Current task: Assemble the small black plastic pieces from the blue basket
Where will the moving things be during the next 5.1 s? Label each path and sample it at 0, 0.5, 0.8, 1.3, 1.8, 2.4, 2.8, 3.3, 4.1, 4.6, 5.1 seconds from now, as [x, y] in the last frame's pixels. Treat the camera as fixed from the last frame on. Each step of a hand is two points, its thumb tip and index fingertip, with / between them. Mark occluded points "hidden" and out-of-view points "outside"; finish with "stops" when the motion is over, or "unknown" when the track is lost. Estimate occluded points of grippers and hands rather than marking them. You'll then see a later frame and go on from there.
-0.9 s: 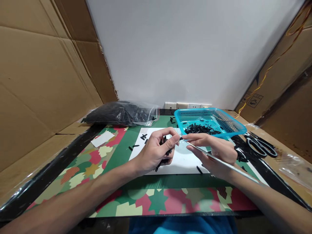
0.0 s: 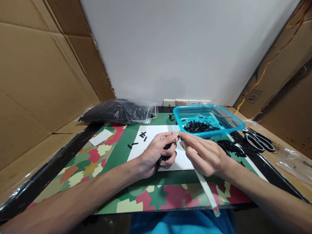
long white metal tool: [201, 179] [219, 152] [230, 156] [226, 160] [225, 160] [206, 178] [210, 158] [183, 168] [171, 174] stops
handful of black plastic pieces: [164, 153] [160, 154] [161, 154] [161, 154] [161, 152] [164, 155] [164, 150] [163, 151] [166, 146] [163, 150] [164, 151]
small black plastic piece: [178, 136] [179, 135] [181, 135] [181, 138] [182, 138] [182, 136] [182, 134] [182, 135] [184, 141] [182, 137] [182, 139]
left hand: [177, 132]/[175, 143] [177, 131]/[173, 143] [178, 132]/[172, 143] [179, 135]/[174, 144] [178, 136]/[174, 144] [180, 133]/[176, 144] [178, 132]/[174, 142] [176, 135]/[173, 143] [182, 141]/[180, 148] [179, 136]/[175, 144] [179, 134]/[177, 148]
right hand: [187, 151]/[183, 156] [194, 133]/[193, 136] [193, 140]/[195, 142] [189, 146]/[193, 149] [188, 146]/[193, 150] [190, 149]/[189, 155] [191, 137]/[189, 139] [181, 147]/[178, 147] [183, 143]/[189, 147] [186, 141]/[185, 139] [188, 142]/[185, 142]

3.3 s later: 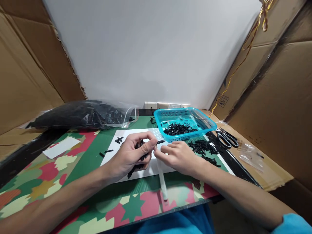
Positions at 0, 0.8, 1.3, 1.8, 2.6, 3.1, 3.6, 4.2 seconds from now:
long white metal tool: [161, 175] [145, 185] stops
handful of black plastic pieces: [140, 160] [142, 154] [140, 159] [140, 160] [139, 160] [139, 160] [139, 161] [143, 156]
small black plastic piece: [160, 142] [162, 147] [160, 144] [160, 145] [161, 144] [161, 144] [161, 146] [160, 158]
left hand: [154, 141]/[151, 150] [160, 147]/[158, 155] [157, 143]/[153, 151] [156, 141]/[155, 155] [156, 140]/[156, 150] [156, 141]/[156, 151] [158, 144]/[158, 151] [162, 153]/[160, 159]
right hand: [161, 153]/[158, 153] [161, 150]/[167, 153] [164, 147]/[163, 145] [166, 148]/[164, 148] [168, 146]/[165, 148] [168, 147]/[165, 148] [167, 147]/[163, 150] [162, 157]/[163, 163]

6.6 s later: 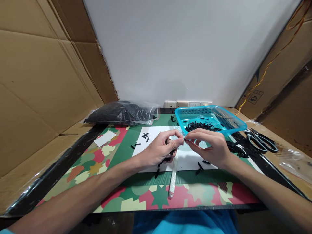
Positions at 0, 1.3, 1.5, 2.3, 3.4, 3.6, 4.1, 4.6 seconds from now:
handful of black plastic pieces: [169, 153] [168, 153] [168, 152] [168, 152] [168, 151] [166, 149] [160, 143] [161, 143]
small black plastic piece: [185, 139] [186, 136] [185, 137] [186, 136] [186, 132] [197, 120] hidden hidden
small black plastic piece: [157, 173] [157, 173] [157, 173] [157, 173] [157, 173] [157, 173] [157, 173] [166, 159]
left hand: [185, 141]/[182, 144] [183, 138]/[182, 139] [182, 137]/[181, 140] [182, 136]/[182, 141] [182, 135]/[182, 137] [178, 131]/[180, 134] [170, 123]/[170, 125] [170, 123]/[170, 126]
right hand: [189, 142]/[186, 142] [190, 139]/[188, 138] [190, 140]/[188, 141] [191, 139]/[188, 139] [193, 135]/[190, 134] [202, 124]/[199, 122] [171, 197]/[159, 178] [177, 171]/[166, 165]

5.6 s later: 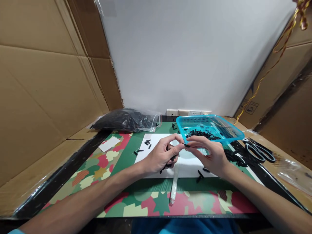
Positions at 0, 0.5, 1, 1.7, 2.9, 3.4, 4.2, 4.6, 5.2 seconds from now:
left hand: [185, 145]/[182, 147] [184, 142]/[181, 144] [185, 143]/[182, 145] [186, 145]/[184, 148] [184, 145]/[185, 150] [184, 144]/[185, 150] [186, 145]/[186, 151] [185, 144]/[187, 150] [182, 140]/[183, 143]
right hand: [190, 149]/[188, 141] [193, 147]/[189, 144] [193, 147]/[190, 145] [193, 143]/[190, 146] [192, 144]/[190, 146] [200, 136]/[200, 140] [184, 157]/[185, 155] [181, 160]/[184, 162] [189, 151]/[184, 151]

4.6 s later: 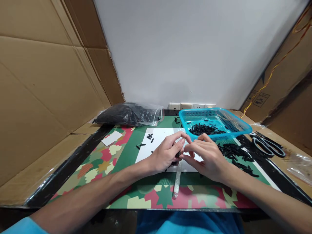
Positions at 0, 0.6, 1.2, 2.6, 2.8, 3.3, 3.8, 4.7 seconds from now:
handful of black plastic pieces: [175, 156] [172, 153] [171, 154] stops
small black plastic piece: hidden [183, 143] [188, 137] stops
left hand: [188, 139]/[190, 145] [184, 134]/[186, 137] [182, 133]/[183, 144] [186, 135]/[184, 140] [186, 135]/[184, 142] [186, 138]/[184, 142] [186, 137]/[182, 141] [188, 139]/[183, 139]
right hand: [183, 155]/[187, 156] [192, 145]/[187, 145] [194, 140]/[192, 140] stops

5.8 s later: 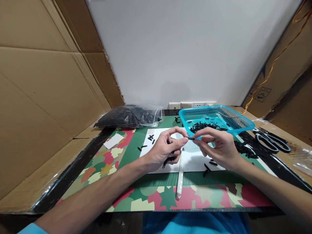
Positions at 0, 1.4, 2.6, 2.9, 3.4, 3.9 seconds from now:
left hand: [187, 140]/[185, 139] [189, 142]/[188, 142] [188, 142]/[191, 146] [188, 142]/[191, 145] [188, 141]/[189, 143] [187, 136]/[187, 141]
right hand: [196, 142]/[193, 140] [196, 144]/[195, 145] [197, 144]/[197, 148] [197, 143]/[197, 146] [197, 143]/[196, 144] [196, 142]/[191, 136]

